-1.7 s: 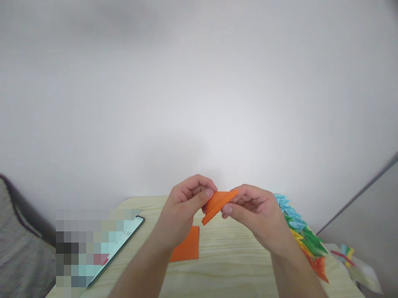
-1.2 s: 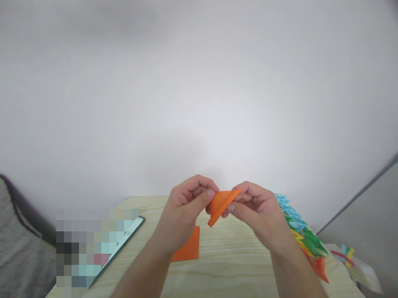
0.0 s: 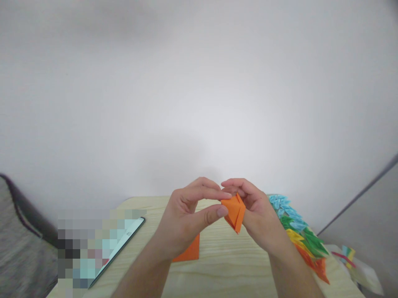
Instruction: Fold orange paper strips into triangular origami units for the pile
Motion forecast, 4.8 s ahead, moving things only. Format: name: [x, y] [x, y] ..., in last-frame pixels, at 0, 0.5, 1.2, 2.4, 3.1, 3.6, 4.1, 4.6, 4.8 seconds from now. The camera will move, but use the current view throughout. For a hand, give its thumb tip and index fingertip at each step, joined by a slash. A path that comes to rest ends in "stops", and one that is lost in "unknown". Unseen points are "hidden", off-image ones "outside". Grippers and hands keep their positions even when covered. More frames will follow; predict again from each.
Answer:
folded orange origami paper: [234, 211] [224, 204] [217, 196] [224, 195] [229, 195] [229, 199] [229, 204] [225, 203] [221, 202]
left hand: [227, 210]/[231, 199] [217, 198]/[221, 192] [214, 188]/[212, 189] [219, 199]/[218, 204] [218, 200]/[220, 203] [218, 202]/[218, 208] [218, 202]/[224, 204] [211, 200]/[216, 203] [211, 198]/[217, 204]
right hand: [222, 204]/[224, 186] [227, 197]/[224, 192] [226, 201]/[224, 186] [224, 199]/[223, 201] [225, 200]/[225, 199] [225, 203]/[224, 202] [232, 190]/[222, 196] [230, 189]/[216, 198] [227, 193]/[214, 197]

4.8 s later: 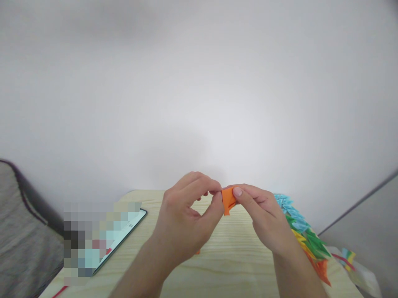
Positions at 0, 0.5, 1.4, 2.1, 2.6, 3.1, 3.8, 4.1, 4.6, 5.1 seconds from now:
folded orange origami paper: [228, 199] [229, 206] [227, 200] [230, 199] [232, 198] [233, 198] [227, 193] [227, 192] [229, 193] [233, 192]
left hand: [217, 194]/[224, 200] [221, 197]/[227, 205] [225, 206]/[231, 206] [224, 201]/[230, 202] [223, 199]/[227, 200] [225, 197]/[228, 200] [220, 189]/[220, 194] [219, 188]/[219, 191] [221, 190]/[220, 194] [228, 197]/[227, 200]
right hand: [234, 189]/[220, 194] [231, 196]/[227, 196] [236, 201]/[235, 203] [238, 198]/[235, 197] [241, 194]/[240, 193] [241, 192]/[241, 192] [233, 198]/[231, 204] [233, 198]/[233, 206] [232, 199]/[231, 200] [233, 200]/[233, 204]

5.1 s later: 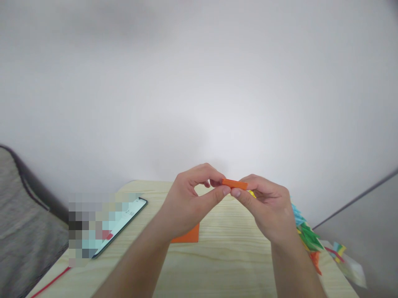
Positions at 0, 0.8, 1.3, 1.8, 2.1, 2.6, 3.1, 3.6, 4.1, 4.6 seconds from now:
folded orange origami paper: [234, 184] [231, 182] [236, 187] [222, 260] [217, 290] [215, 296] stops
left hand: [229, 188]/[228, 191] [222, 183]/[230, 182] [222, 192]/[235, 185] [214, 267]/[218, 260] outside/[214, 296] outside outside outside [208, 297]/outside [210, 292]/outside
right hand: [234, 192]/[234, 196] [241, 185]/[240, 181] [245, 194]/[245, 186] [228, 271]/[229, 260] [225, 297]/[220, 290] outside outside outside [223, 292]/[225, 297] [221, 282]/[226, 289]

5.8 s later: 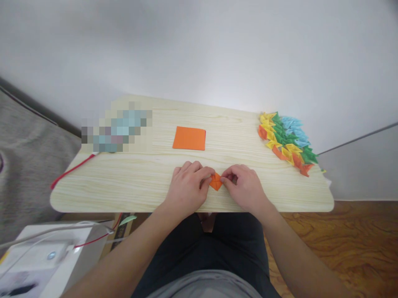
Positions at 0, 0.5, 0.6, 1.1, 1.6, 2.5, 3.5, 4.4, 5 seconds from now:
folded orange origami paper: [215, 181] [215, 181] [214, 181] [217, 181] [219, 173] [217, 182] [219, 179] stops
left hand: [210, 177]/[215, 176] [210, 180]/[214, 177] [209, 180]/[213, 177] [209, 177]/[215, 177] [211, 175]/[214, 171] [214, 189]/[220, 181] [215, 186]/[218, 186] [214, 182]/[214, 184] [216, 176]/[211, 181]
right hand: [223, 179]/[223, 181] [219, 177]/[224, 180] [218, 177]/[224, 178] [222, 180]/[223, 177] [225, 176]/[222, 175] [225, 187]/[222, 187] [226, 189]/[221, 185] [227, 185]/[226, 184] [224, 178]/[228, 183]

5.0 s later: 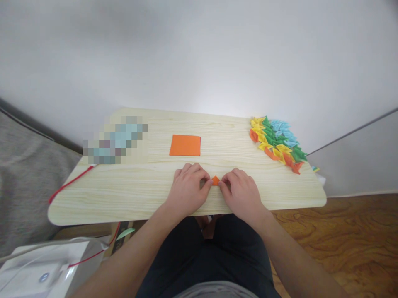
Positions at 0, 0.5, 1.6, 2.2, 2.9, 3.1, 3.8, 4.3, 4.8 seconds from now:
folded orange origami paper: [215, 180] [216, 181] [216, 181] [218, 127] [222, 55] [228, 49] [238, 49] [239, 45] [226, 58]
left hand: [213, 180]/[208, 184] [212, 181]/[213, 179] [211, 182]/[216, 179] [218, 118]/[220, 126] [220, 38]/[217, 68] [223, 33]/[220, 64] [231, 34]/[228, 53] [233, 42]/[238, 35] [225, 47]/[221, 58]
right hand: [221, 181]/[225, 186] [221, 183]/[223, 184] [225, 182]/[221, 179] [226, 118]/[223, 124] [233, 41]/[228, 47] [237, 38]/[227, 52] [239, 36]/[238, 40] [235, 27]/[232, 41] [223, 72]/[217, 72]

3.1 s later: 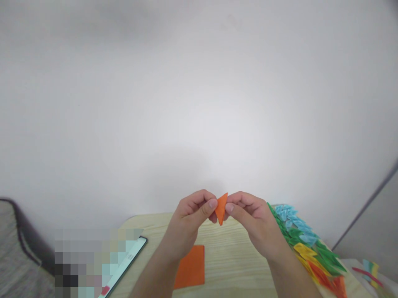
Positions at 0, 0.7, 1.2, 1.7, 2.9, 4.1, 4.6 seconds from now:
folded orange origami paper: [221, 208] [228, 211] [228, 213] [221, 212] [221, 213] [217, 206] [218, 206]
left hand: [217, 200]/[218, 214] [222, 206]/[222, 209] [224, 212]/[226, 203] [219, 206]/[218, 209] [215, 214]/[220, 220] [213, 200]/[214, 202] [215, 200]/[214, 202]
right hand: [226, 204]/[221, 209] [227, 208]/[227, 203] [223, 208]/[223, 207] [221, 222]/[216, 227] [224, 215]/[220, 218] [224, 216]/[217, 211] [223, 215]/[215, 211]

